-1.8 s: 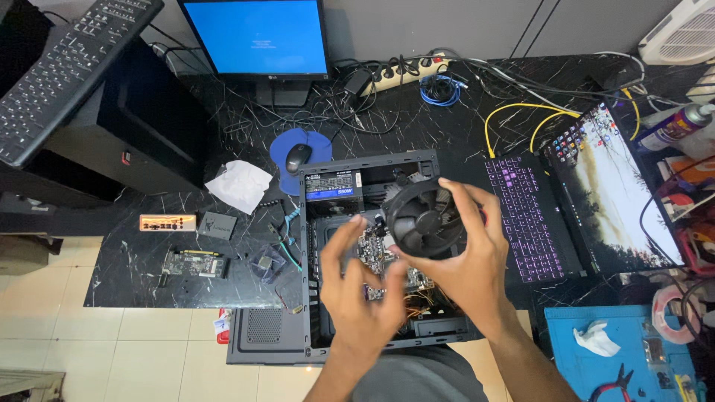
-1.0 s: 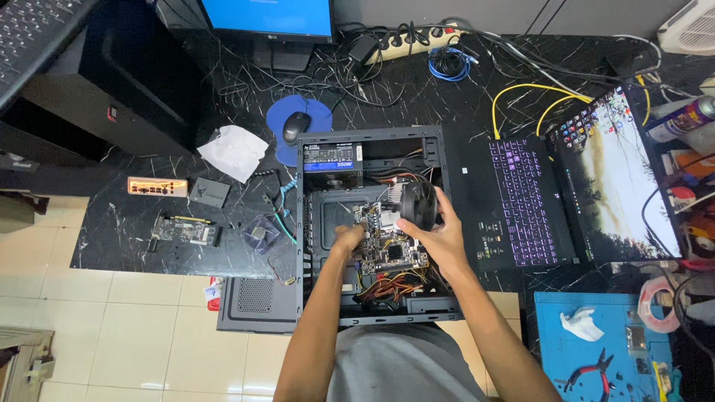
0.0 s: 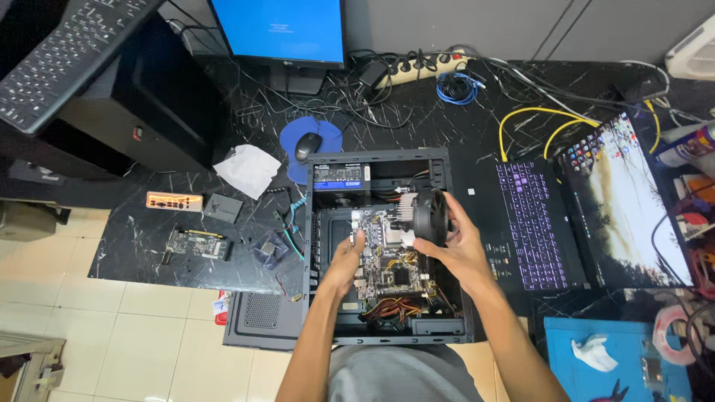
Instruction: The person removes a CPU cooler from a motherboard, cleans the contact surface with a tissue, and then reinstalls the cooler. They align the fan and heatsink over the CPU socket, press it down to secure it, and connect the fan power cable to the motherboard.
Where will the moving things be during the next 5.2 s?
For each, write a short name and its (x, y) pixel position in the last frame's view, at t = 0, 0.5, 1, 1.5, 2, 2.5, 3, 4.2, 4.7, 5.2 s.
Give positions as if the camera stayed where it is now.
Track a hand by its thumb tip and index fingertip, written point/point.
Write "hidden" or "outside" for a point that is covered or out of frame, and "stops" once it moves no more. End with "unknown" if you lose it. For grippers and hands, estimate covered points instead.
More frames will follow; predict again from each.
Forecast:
CPU cooler with black fan: (425, 218) (416, 221) (417, 206) (422, 180) (421, 170) (425, 149) (428, 145) (404, 136) (408, 128) (407, 136)
black motherboard: (389, 251) (367, 265) (265, 314) (266, 310) (291, 286) (295, 284) (315, 278) (336, 271) (331, 277) (322, 290)
left hand: (365, 234)/(362, 246) (350, 251)/(352, 245) (329, 213)/(332, 216) (327, 194)/(352, 198) (324, 186)/(367, 174) (296, 178)/(346, 165) (324, 182)/(371, 176) (295, 157)/(377, 144) (302, 162)/(380, 148) (299, 172)/(366, 148)
right hand: (414, 248)/(446, 195) (403, 264)/(427, 192) (410, 272)/(406, 168) (419, 246)/(407, 136) (419, 237)/(406, 126) (428, 227)/(404, 93) (427, 223)/(407, 89) (390, 221)/(355, 185) (392, 207)/(380, 190) (389, 207)/(375, 198)

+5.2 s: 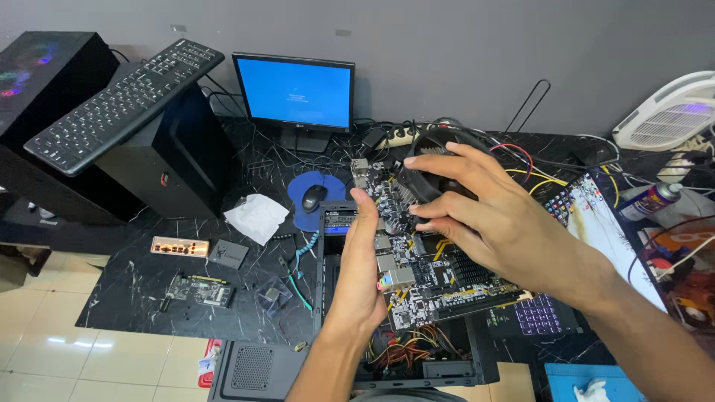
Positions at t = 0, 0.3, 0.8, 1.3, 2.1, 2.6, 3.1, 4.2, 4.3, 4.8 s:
CPU cooler with black fan: (444, 170) (445, 172) (444, 177) (446, 175) (435, 172) (444, 163) (444, 156) (418, 140) stops
black motherboard: (439, 238) (440, 240) (437, 241) (438, 239) (435, 235) (441, 235) (439, 233) (411, 217) stops
left hand: (358, 196)/(397, 186) (358, 196)/(412, 187) (360, 195)/(400, 178) (360, 193)/(402, 179) (384, 207)/(383, 198) (382, 198)/(394, 195) (377, 194)/(394, 191) (356, 184)/(361, 173) stops
right hand: (429, 225)/(418, 218) (429, 231)/(417, 221) (423, 238)/(412, 221) (425, 232)/(413, 218) (424, 244)/(400, 211) (487, 236)/(466, 182) (494, 231)/(480, 188) (453, 190)/(456, 146) (450, 194)/(454, 148) (453, 197)/(448, 154)

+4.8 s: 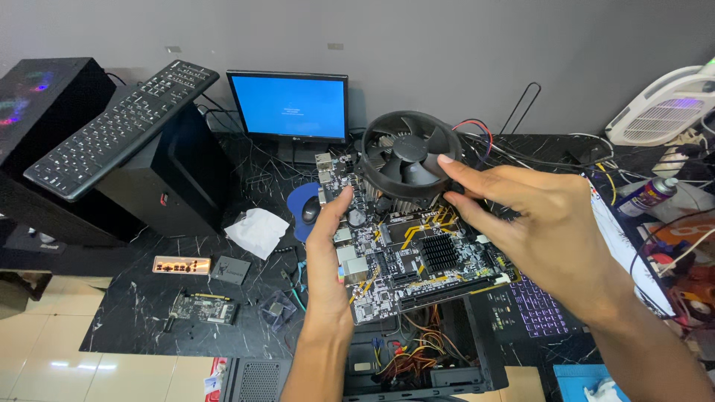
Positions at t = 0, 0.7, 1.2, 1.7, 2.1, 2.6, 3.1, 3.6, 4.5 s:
CPU cooler with black fan: (409, 156) (406, 158) (408, 154) (415, 159) (418, 160) (420, 163) (411, 164) (429, 181) (436, 187)
black motherboard: (410, 230) (409, 235) (410, 230) (415, 235) (415, 239) (417, 240) (411, 233) (421, 240) (430, 248)
left hand: (349, 198)/(359, 187) (349, 207)/(362, 198) (349, 204)/(360, 196) (357, 208)/(369, 200) (355, 210)/(367, 204) (360, 211)/(369, 209) (355, 209)/(363, 209) (371, 220)/(372, 211) (380, 223)/(378, 208)
right hand: (450, 206)/(442, 165) (448, 204)/(444, 166) (446, 204)/(449, 155) (455, 202)/(451, 164) (456, 206)/(456, 170) (454, 215)/(452, 178) (454, 201)/(445, 175) (414, 257)/(371, 178) (408, 245)/(407, 230)

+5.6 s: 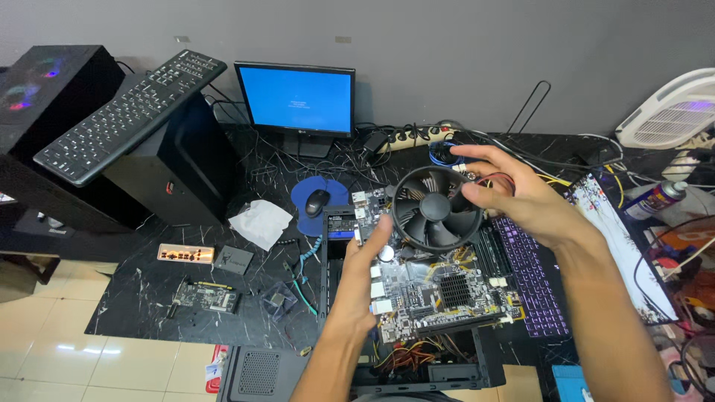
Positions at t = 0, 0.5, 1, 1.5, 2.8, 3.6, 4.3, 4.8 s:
CPU cooler with black fan: (435, 208) (417, 202) (415, 195) (417, 198) (444, 282) (449, 295) (454, 295) (431, 273)
black motherboard: (433, 257) (432, 256) (429, 250) (429, 252) (424, 252) (431, 259) (433, 262) (416, 254)
left hand: (386, 228)/(352, 246) (396, 186)/(383, 212) (390, 200)/(389, 214) (408, 191)/(379, 209) (431, 324)/(410, 245) (434, 343)/(410, 257) (438, 347)/(413, 256) (421, 297)/(407, 260)
right hand: (465, 194)/(452, 157) (446, 187)/(443, 173) (443, 207)/(437, 173) (448, 215)/(440, 173) (485, 299)/(473, 261) (495, 307)/(483, 276) (500, 317)/(494, 259) (456, 298)/(434, 248)

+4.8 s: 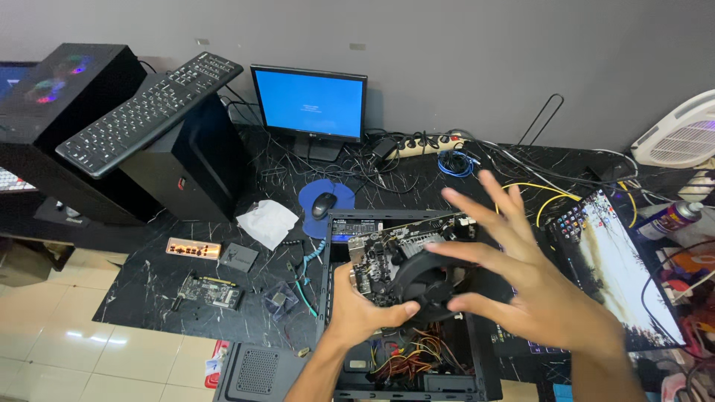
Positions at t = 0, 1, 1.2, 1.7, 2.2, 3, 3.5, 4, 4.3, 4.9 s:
CPU cooler with black fan: (428, 279) (444, 284) (445, 284) (444, 292) (428, 282) (494, 351) (480, 388) (465, 365) (419, 283) (408, 266)
black motherboard: (413, 260) (419, 264) (419, 264) (419, 275) (410, 258) (444, 312) (449, 313) (436, 308) (400, 267) (396, 291)
left hand: (416, 303)/(405, 265) (430, 313)/(410, 282) (433, 313)/(408, 285) (439, 326)/(408, 299) (410, 310)/(388, 268) (422, 348)/(444, 325) (366, 319)/(387, 301) outside/(391, 297) (400, 314)/(382, 272) (387, 281)/(362, 263)
right hand: (450, 305)/(430, 254) (431, 306)/(404, 271) (431, 304)/(405, 270) (435, 318)/(408, 286) (481, 292)/(486, 198) (550, 284)/(509, 267) (555, 330)/(533, 314) (517, 333)/(512, 276) (460, 289)/(454, 216) (434, 244)/(429, 199)

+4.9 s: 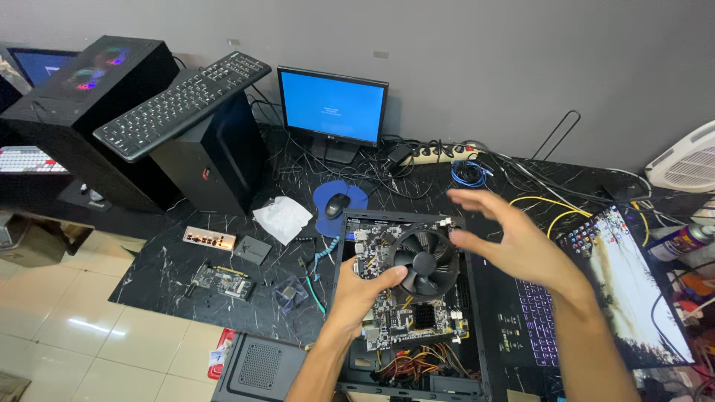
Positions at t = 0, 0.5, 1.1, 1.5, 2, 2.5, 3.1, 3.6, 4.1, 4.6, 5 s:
CPU cooler with black fan: (423, 262) (429, 259) (429, 264) (432, 260) (430, 266) (401, 244) (375, 207) (374, 207) (388, 221) (399, 231) (406, 235)
black motherboard: (411, 286) (415, 280) (416, 281) (415, 281) (414, 289) (406, 275) (392, 241) (387, 232) (387, 220) (392, 221) (395, 223)
left hand: (403, 275)/(378, 258) (424, 264)/(408, 258) (417, 255)/(402, 247) (414, 261)/(403, 258) (414, 268)/(405, 272) (375, 261)/(369, 266) (353, 217)/(364, 225) (373, 213)/(367, 215) (380, 245)/(360, 233) (393, 257)/(372, 238) (397, 264)/(374, 240)
right hand: (454, 240)/(449, 198) (398, 243)/(406, 228) (397, 234)/(404, 227) (392, 252)/(405, 241) (394, 254)/(397, 246) (407, 174)/(402, 170) (416, 226)/(408, 212) (408, 225)/(413, 215) (420, 222)/(430, 190) (432, 229)/(435, 196) (438, 233)/(444, 199)

